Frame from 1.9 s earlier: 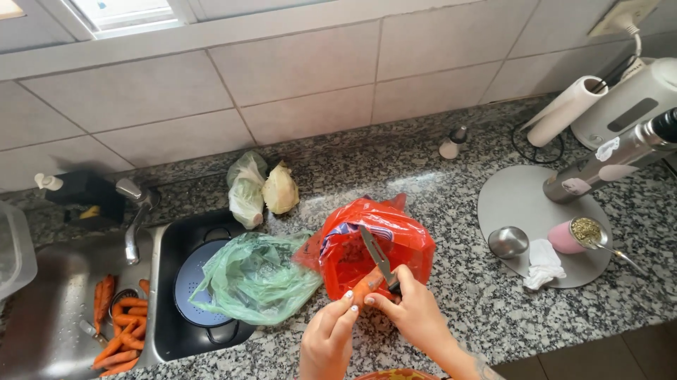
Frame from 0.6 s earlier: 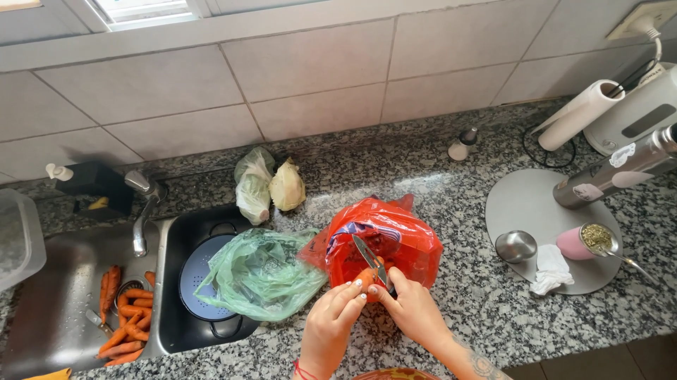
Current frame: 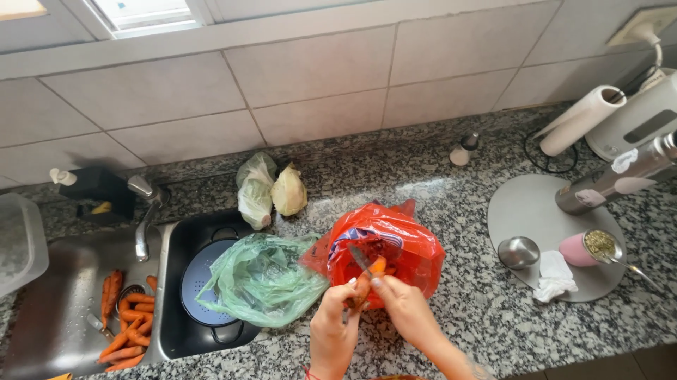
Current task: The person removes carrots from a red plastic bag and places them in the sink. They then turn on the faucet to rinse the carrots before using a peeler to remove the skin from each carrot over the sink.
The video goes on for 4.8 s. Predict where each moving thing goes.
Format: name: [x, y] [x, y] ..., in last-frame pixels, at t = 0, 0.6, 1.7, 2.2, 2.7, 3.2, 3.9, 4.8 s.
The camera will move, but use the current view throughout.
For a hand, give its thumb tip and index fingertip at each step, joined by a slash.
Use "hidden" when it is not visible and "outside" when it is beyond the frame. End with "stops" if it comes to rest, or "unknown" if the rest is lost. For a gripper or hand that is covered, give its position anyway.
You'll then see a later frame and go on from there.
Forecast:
red plastic bag: [383, 250] [383, 250] [383, 250] [383, 250] [383, 250] [383, 250] [386, 242] [359, 260]
black-handled peeler knife: [365, 266] [397, 259] [377, 281] [375, 273] [390, 270] [387, 282] [457, 223] [429, 260]
short carrot: [364, 283] [343, 294] [378, 303] [368, 292] [268, 292] [108, 348] hidden hidden
left hand: [359, 302]/[353, 289] [340, 293]/[330, 273] [382, 308]/[366, 291] [377, 296]/[361, 282] [236, 300]/[250, 279] [122, 330]/[99, 350] [338, 267]/[336, 234] [356, 287]/[364, 271]
right hand: [375, 278]/[367, 288] [391, 274]/[405, 274] [384, 301]/[374, 311] [385, 283]/[377, 304] [402, 278]/[404, 302] [397, 304]/[408, 313] [439, 238]/[441, 242] [417, 274]/[416, 275]

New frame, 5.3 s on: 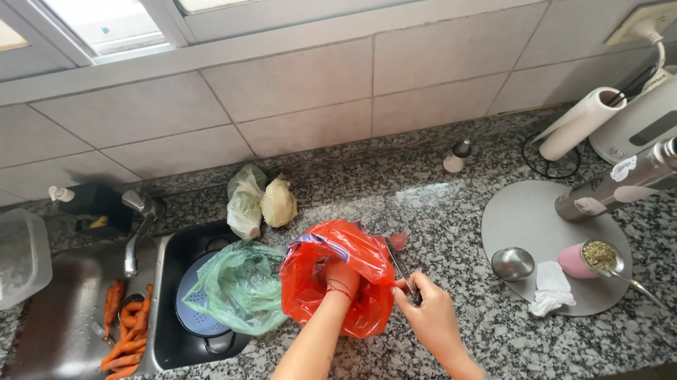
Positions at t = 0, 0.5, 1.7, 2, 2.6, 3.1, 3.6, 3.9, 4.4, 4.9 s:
black-handled peeler knife: [402, 272] [407, 274] [352, 319] [368, 313] [370, 300] [327, 306] [365, 349] [366, 360] [358, 339] [335, 322]
tapered carrot: hidden [318, 296] [303, 325] [297, 319] [305, 335] [325, 341] [340, 331] [330, 339] [321, 327] [329, 352]
left hand: [348, 269]/[349, 268] [294, 320]/[296, 305] [285, 344]/[288, 329] [264, 325]/[267, 318] [280, 329]/[275, 312] [311, 344]/[310, 321] [335, 365]/[327, 341] [311, 360]/[313, 336] [311, 349]/[294, 317] [328, 362]/[317, 310]
right hand: [397, 291]/[415, 301] [398, 292]/[415, 304] [373, 343]/[363, 322] [376, 330]/[373, 328] [374, 321]/[373, 327] [329, 331]/[337, 336] [354, 299]/[358, 327] [348, 311]/[350, 344] [351, 296]/[353, 337] [336, 355]/[354, 343]

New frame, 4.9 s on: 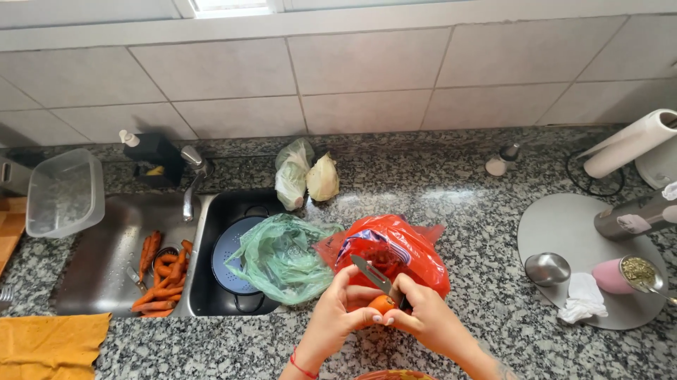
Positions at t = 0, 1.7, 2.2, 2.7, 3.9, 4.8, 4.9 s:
black-handled peeler knife: [383, 283] hidden hidden [290, 329] [466, 323] [427, 344] [427, 344]
tapered carrot: [381, 305] [327, 332] [98, 306] [133, 260] hidden hidden hidden
left hand: [380, 313]/[369, 268] [340, 332]/[313, 320] [111, 306]/[79, 310] [168, 271]/[146, 257] [373, 288]/[366, 249] [312, 289]/[319, 267] [283, 284]/[288, 263]

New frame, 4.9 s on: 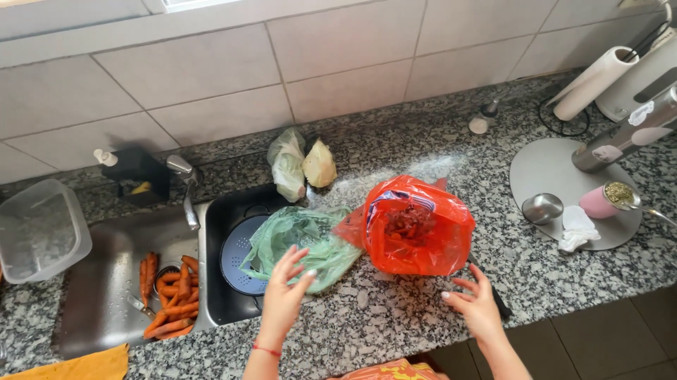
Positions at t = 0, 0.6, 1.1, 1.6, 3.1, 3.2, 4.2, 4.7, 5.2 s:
red plastic bag: [416, 226] [404, 187] [392, 204] [463, 190] [370, 232] [374, 231] [366, 166] stops
green plastic bag: [296, 246] [296, 246] [296, 246] [302, 250] [377, 230] [374, 227] [365, 157] stops
black-handled peeler knife: [487, 286] [487, 286] [487, 286] [487, 286] [487, 286] [487, 286] [498, 263] [386, 274] outside
left hand: [313, 272]/[311, 251] [382, 206]/[381, 189] [342, 159]/[362, 178] [367, 286]/[356, 247] [325, 223]/[335, 217] [325, 224]/[331, 218] [406, 247]/[410, 231] [284, 363]/[281, 344] outside
right hand: [444, 290]/[472, 264] [421, 204]/[425, 183] [405, 195]/[408, 181] [527, 200]/[517, 180] [364, 243]/[362, 240] [376, 248]/[365, 233] [488, 290]/[500, 275] [409, 287]/[412, 273] outside/[221, 379]

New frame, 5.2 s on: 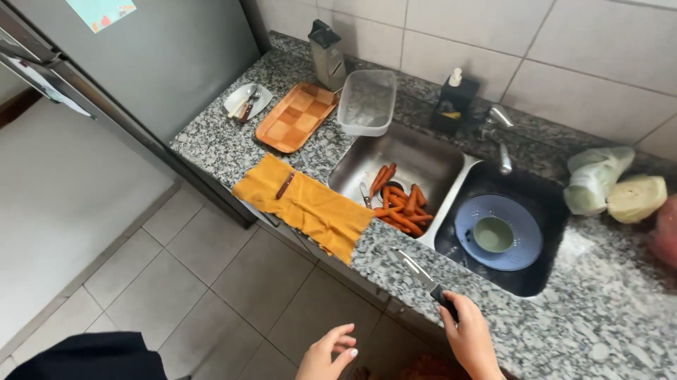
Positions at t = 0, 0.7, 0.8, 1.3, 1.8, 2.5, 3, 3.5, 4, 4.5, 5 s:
black-handled peeler knife: [429, 285] [474, 99] [478, 86] [420, 38] [461, 59] [430, 106] [424, 114] [461, 97] [468, 28] stops
pile of carrots: [400, 205] [400, 205] [400, 205] [400, 205] [400, 205] [400, 211] [400, 213] [403, 209] [399, 207] [396, 194] [393, 187]
chrome faucet: [501, 146] [501, 146] [499, 147] [458, 127] [458, 146] [455, 133] [455, 133] [455, 133] [452, 132] stops
left hand: [355, 349]/[354, 328] [337, 240]/[343, 234] [332, 230]/[336, 227] [354, 161]/[356, 156] [345, 114]/[343, 108] [393, 191]/[397, 176] [402, 189]/[398, 182] [402, 187]/[401, 181] [406, 191]/[409, 182] [411, 187]/[414, 181] [416, 199]/[427, 188]
right hand: [441, 311]/[445, 297] [502, 171]/[511, 168] [500, 156]/[511, 166] [441, 128]/[455, 122] [511, 131]/[497, 104] [450, 189]/[466, 186] [434, 194]/[442, 193] [473, 184]/[483, 190] [490, 119]/[500, 102] [485, 120]/[491, 103] [484, 116]/[491, 100]

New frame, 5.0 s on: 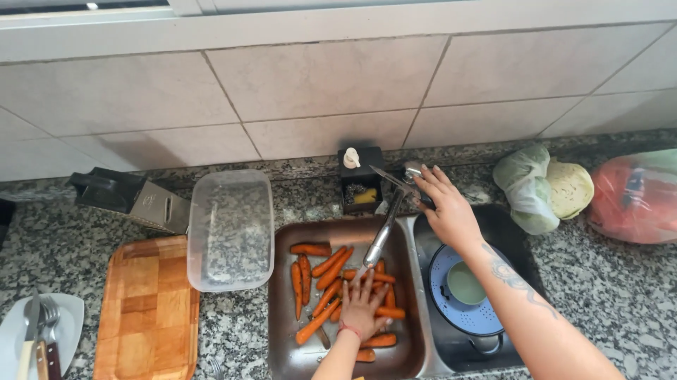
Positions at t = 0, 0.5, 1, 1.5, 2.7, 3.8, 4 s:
black-handled peeler knife: [402, 185] [405, 186] [367, 179] [346, 132] [492, 139] [405, 191] [441, 201]
black soap dispenser caddy: [360, 179] [360, 179] [360, 179] [363, 168] [475, 174] stops
left hand: [388, 314]/[385, 283] [369, 278]/[348, 250] [345, 289]/[352, 276] [365, 290]/[366, 289] [365, 315]/[379, 278] [304, 309]/[305, 306] [317, 308]/[312, 308]
right hand: [420, 202]/[414, 176] [419, 203]/[416, 177] [387, 190]/[405, 184] [378, 175]/[375, 130] [488, 178]/[499, 151] [429, 208]/[426, 179] [451, 227]/[455, 212]

